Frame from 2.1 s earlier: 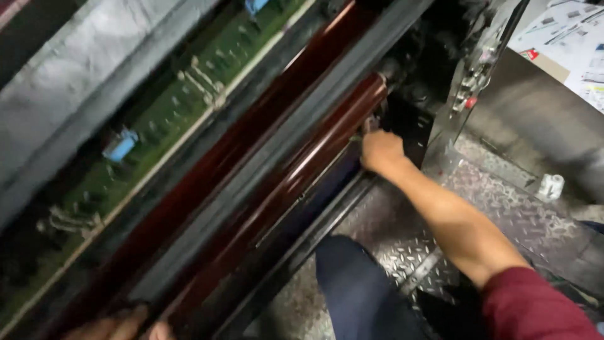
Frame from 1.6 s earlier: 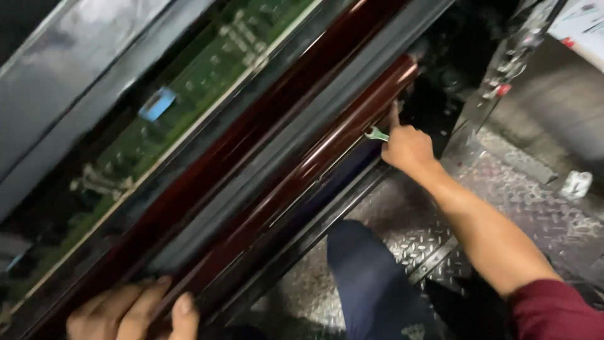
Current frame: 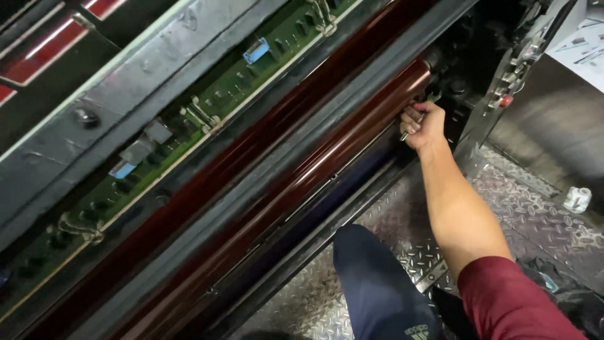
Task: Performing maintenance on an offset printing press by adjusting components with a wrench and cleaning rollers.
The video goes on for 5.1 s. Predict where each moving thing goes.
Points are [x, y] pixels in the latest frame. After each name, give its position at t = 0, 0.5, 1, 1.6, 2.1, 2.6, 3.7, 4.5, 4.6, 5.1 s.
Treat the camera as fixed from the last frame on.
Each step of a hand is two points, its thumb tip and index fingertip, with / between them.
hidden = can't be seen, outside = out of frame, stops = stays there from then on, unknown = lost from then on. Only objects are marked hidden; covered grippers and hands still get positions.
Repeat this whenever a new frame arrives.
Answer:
small green open-end wrench: [415, 122] [393, 129] [394, 137] [292, 231] [292, 225] [305, 226] [295, 219] [268, 232] [270, 233] [453, 251]
right hand: [417, 103]/[421, 111] [377, 129]/[382, 123] [377, 138]/[381, 126] [281, 228]/[286, 217] [283, 224]/[291, 220] [312, 229]/[306, 227] [286, 220]/[288, 218] [258, 233]/[266, 226] [265, 234]/[269, 227] [451, 252]/[448, 250]

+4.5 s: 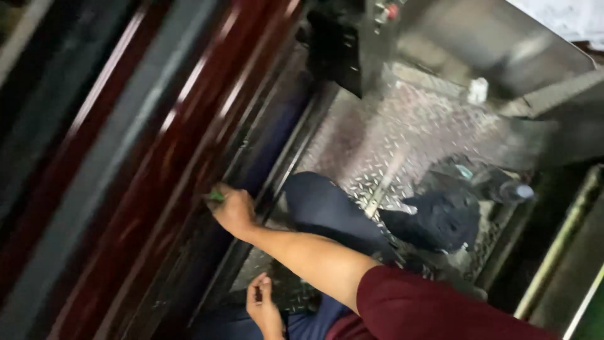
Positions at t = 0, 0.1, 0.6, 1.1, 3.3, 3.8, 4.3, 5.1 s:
small green open-end wrench: [216, 195] [218, 196] [409, 178] hidden [315, 64] hidden hidden [324, 115]
L-shaped steel socket wrench: hidden hidden [373, 221] hidden [325, 18] hidden hidden [312, 127]
left hand: [266, 281]/[265, 276] [266, 282]/[264, 278] [258, 295]/[257, 289] [260, 290]/[256, 285] unknown
right hand: [206, 199]/[213, 191] [212, 198]/[216, 191] [408, 179]/[406, 178] [381, 210]/[377, 205] [313, 31]/[315, 30] [334, 50]/[326, 51] [306, 68]/[301, 74] [320, 125]/[321, 126]

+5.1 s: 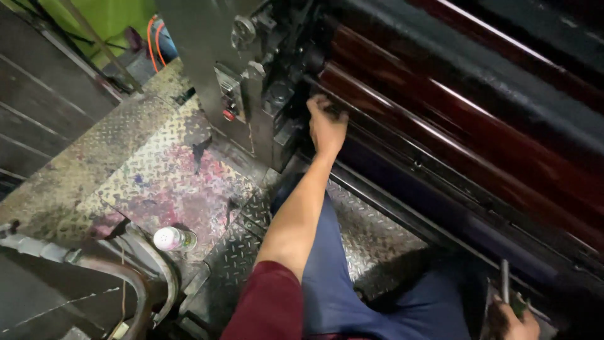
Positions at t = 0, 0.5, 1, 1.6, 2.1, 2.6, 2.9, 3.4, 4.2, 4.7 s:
small green open-end wrench: [518, 306] [464, 278] [502, 311] [501, 339] outside [490, 285] [483, 244] [513, 240] [502, 236] [480, 212]
L-shaped steel socket wrench: [505, 291] [446, 261] [484, 292] [487, 321] [496, 326] [468, 272] [421, 252] [411, 257] stops
left hand: [343, 110]/[322, 96] [341, 115]/[323, 97] [480, 212]/[465, 202] [490, 209]/[467, 196] [482, 208]/[464, 193] [453, 232]/[461, 243] [404, 203]/[412, 216] [397, 210]/[402, 222] stops
right hand: [505, 298]/[497, 295] [454, 272]/[450, 276] [487, 303]/[483, 314] [492, 331]/[482, 339] [499, 335]/outside [484, 284]/[475, 283] [486, 253]/[476, 250] [518, 225]/[512, 209] [505, 219]/[500, 209] [489, 205]/[498, 198]

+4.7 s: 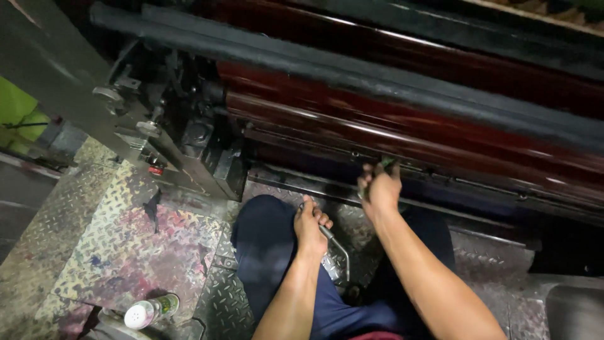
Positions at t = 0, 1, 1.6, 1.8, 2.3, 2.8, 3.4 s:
small green open-end wrench: [377, 174] [401, 173] [400, 170] [398, 170] [403, 167] [401, 164] [320, 199]
L-shaped steel socket wrench: [329, 236] [330, 236] [330, 236] [330, 234] [331, 234] [328, 233] [298, 186]
left hand: [307, 197]/[314, 205] [312, 197]/[318, 208] [312, 199]/[320, 208] [311, 197]/[318, 206] [312, 198]/[319, 207] [309, 197]/[316, 206] [271, 155]/[284, 159]
right hand: [381, 165]/[388, 155] [387, 164]/[395, 159] [387, 158]/[397, 154] [391, 159]/[398, 158] [390, 159]/[401, 151] [396, 153]/[406, 146] [307, 191]/[306, 193]

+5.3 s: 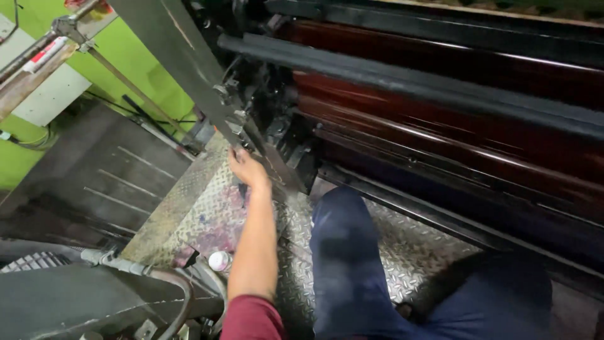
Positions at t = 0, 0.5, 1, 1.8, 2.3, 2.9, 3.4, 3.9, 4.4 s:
left hand: [247, 150]/[236, 147] [302, 156]/[316, 156] [367, 212]/[374, 202] outside outside outside outside outside outside

